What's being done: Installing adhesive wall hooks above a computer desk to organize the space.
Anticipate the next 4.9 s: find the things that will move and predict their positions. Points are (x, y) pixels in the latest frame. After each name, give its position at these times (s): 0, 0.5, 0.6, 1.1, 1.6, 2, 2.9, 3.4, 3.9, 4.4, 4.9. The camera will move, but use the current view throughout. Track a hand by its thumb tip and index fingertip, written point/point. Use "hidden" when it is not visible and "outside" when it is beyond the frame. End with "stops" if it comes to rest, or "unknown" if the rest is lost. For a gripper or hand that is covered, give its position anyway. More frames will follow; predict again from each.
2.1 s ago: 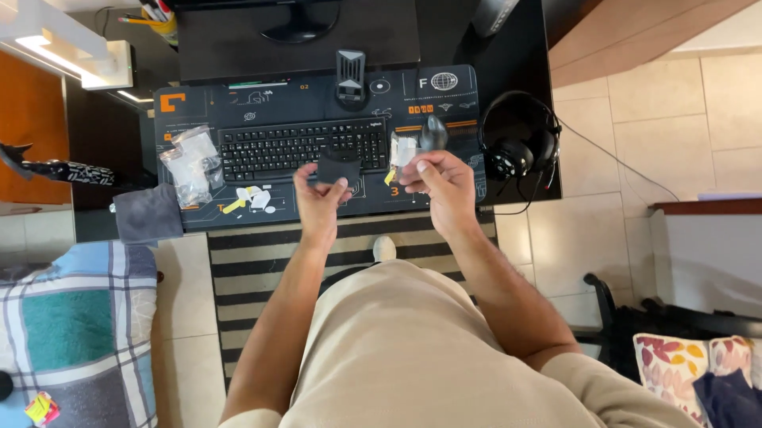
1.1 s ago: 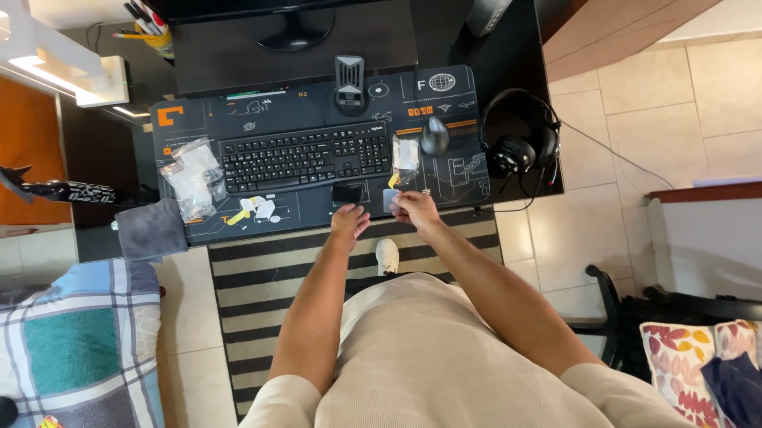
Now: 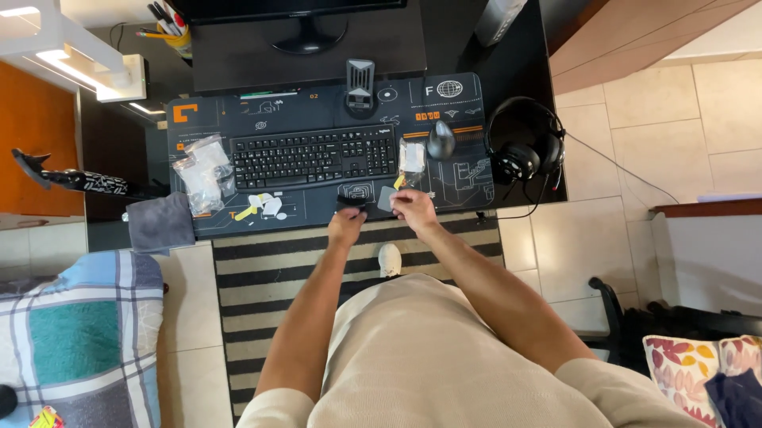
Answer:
clear square adhesive pad: (387, 199) (383, 185) (385, 182) (390, 185) (399, 189) (403, 189) (405, 191) (401, 194) (401, 196) (398, 197) (388, 193)
left hand: (367, 213)/(360, 209) (392, 190)/(380, 171) (392, 187)/(384, 172) (396, 201)/(387, 177) (405, 204)/(398, 186) (409, 203)/(402, 183) (411, 204)/(408, 188) (408, 207)/(403, 192) (410, 213)/(400, 195) (403, 215)/(394, 196) (381, 197)/(382, 193)
right hand: (392, 203)/(392, 196) (391, 192)/(386, 181) (395, 189)/(388, 179) (397, 189)/(392, 181) (402, 199)/(399, 190) (407, 198)/(403, 190) (411, 200)/(406, 191) (406, 209)/(404, 195) (405, 206)/(405, 197) (400, 205)/(408, 207) (399, 197)/(404, 201)

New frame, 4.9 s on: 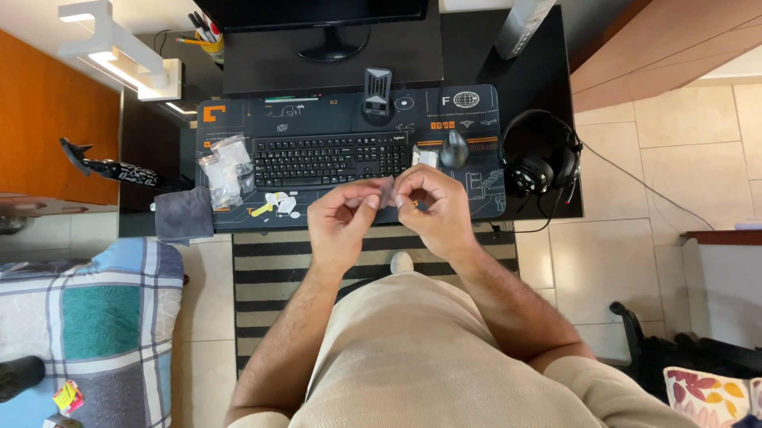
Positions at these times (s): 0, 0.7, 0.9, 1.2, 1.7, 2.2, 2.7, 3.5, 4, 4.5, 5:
curved black plastic hook: hidden (364, 201) (364, 201) (364, 201) (364, 201) (364, 201) (364, 201) (365, 208) (361, 200) (359, 174) (354, 177)
clear square adhesive pad: (385, 193) (358, 170) (363, 171) (384, 179) (398, 186) (394, 183) (389, 182) (418, 191) (410, 187) (405, 167) (407, 166)
thin transparent backing film: (392, 193) (402, 170) (445, 158) (461, 181) hidden hidden hidden hidden hidden hidden hidden
left hand: (378, 196)/(379, 192) (338, 173)/(344, 174) (345, 175)/(349, 174) (370, 183)/(373, 182) (385, 186)/(387, 186) (383, 186)/(387, 185) (377, 190)/(383, 190) (381, 220)/(347, 203) (387, 206)/(365, 192) (356, 190)/(347, 162) (355, 197)/(340, 161)
right hand: (396, 197)/(400, 201) (427, 167)/(430, 174) (446, 167)/(449, 169) (460, 187)/(462, 187) (475, 198)/(470, 201) (395, 195)/(404, 168) (388, 191)/(392, 166) (412, 201)/(419, 179) (414, 190)/(409, 177) (425, 170)/(409, 149) (429, 171)/(407, 146)

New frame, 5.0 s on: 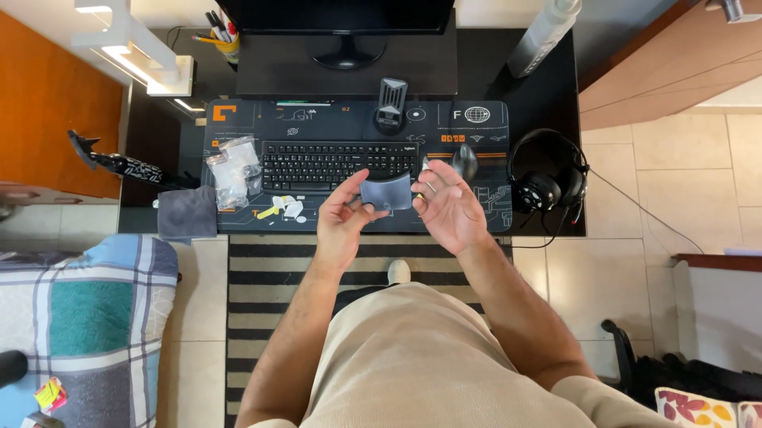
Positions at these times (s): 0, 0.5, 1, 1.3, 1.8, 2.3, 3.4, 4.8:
curved black plastic hook: (386, 193) (387, 200) (398, 203) (400, 194) (388, 199) (406, 207) (390, 204) (390, 216)
clear square adhesive pad: (431, 182) (431, 184) (439, 181) (431, 172) (450, 160) (410, 161) (402, 203) (392, 212)
left hand: (376, 210)/(364, 173) (384, 211)/(370, 173) (400, 227)/(381, 184) (383, 204)/(388, 203) (375, 205)/(375, 227) (388, 205)/(393, 212) (363, 207)/(392, 189) (358, 215)/(397, 200)
right hand: (454, 189)/(432, 162) (451, 192)/(426, 165) (460, 190)/(434, 162) (448, 182)/(424, 156) (458, 168)/(439, 144) (427, 163)/(419, 141) (399, 214)/(405, 188) (395, 221)/(401, 195)

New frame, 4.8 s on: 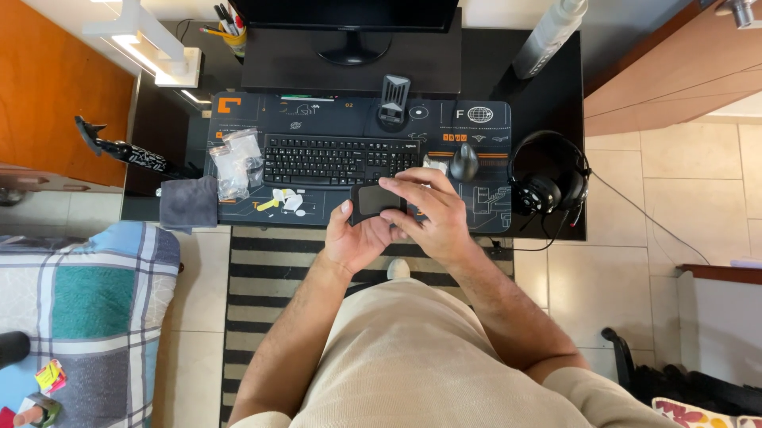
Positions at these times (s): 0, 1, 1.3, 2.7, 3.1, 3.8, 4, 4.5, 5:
curved black plastic hook: (376, 202) (370, 202) (370, 201) (391, 197) (390, 188) (386, 184) stops
clear square adhesive pad: (379, 200) (374, 201) (374, 200) (394, 195) (392, 187) (386, 183) stops
left hand: (346, 202)/(385, 188) (347, 203)/(387, 187) (347, 203)/(387, 187) (371, 191)/(393, 185) (386, 201)/(381, 184) (376, 193)/(375, 199) (373, 189)/(375, 197) (385, 192)/(375, 195) (366, 178)/(372, 197)
right hand: (381, 208)/(387, 181) (381, 208)/(382, 200) (380, 208)/(381, 199) (401, 190)/(400, 187) (399, 183)/(396, 181) (395, 185)/(394, 165) (401, 179)/(397, 162) stops

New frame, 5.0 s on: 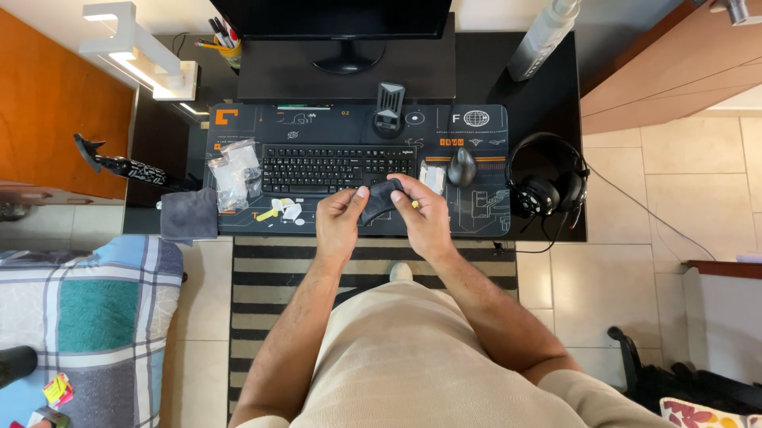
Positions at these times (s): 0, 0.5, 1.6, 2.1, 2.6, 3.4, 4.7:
left hand: (362, 188)/(369, 207) (376, 202)/(386, 201) (373, 201)/(381, 197) (369, 196)/(378, 193) (366, 194)/(376, 195) (369, 197)/(378, 198) (377, 196)/(379, 193)
right hand: (395, 191)/(389, 174) (383, 198)/(395, 163) (386, 184)/(386, 177) (393, 184)/(385, 167) (396, 175)/(385, 172) (397, 177)/(397, 187) (401, 188)/(397, 184)

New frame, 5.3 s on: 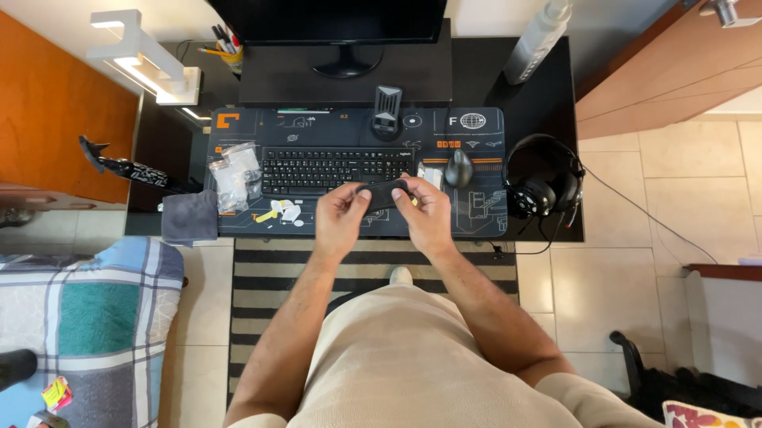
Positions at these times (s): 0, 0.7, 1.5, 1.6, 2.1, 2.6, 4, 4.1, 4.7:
curved black plastic hook: (381, 195) (377, 203) (381, 184) (389, 179) (384, 187) (385, 195) (388, 194) (386, 197) (383, 186)
clear square adhesive pad: (381, 194) (377, 201) (381, 182) (389, 178) (384, 186) (385, 193) (388, 193) (386, 196) (383, 184)
left hand: (366, 189)/(374, 197) (375, 192)/(362, 207) (369, 175)/(368, 190) (375, 191)/(375, 192) (370, 201)/(373, 196) (379, 208)/(368, 204) (372, 197)/(378, 195) (370, 195)/(375, 196) (376, 198)/(375, 187)
right hand: (394, 191)/(391, 187) (385, 193)/(378, 190) (398, 178)/(392, 169) (404, 175)/(397, 165) (403, 189)/(393, 178) (403, 196)/(393, 181) (397, 196)/(394, 184) (396, 198)/(392, 186) (400, 195)/(390, 170)

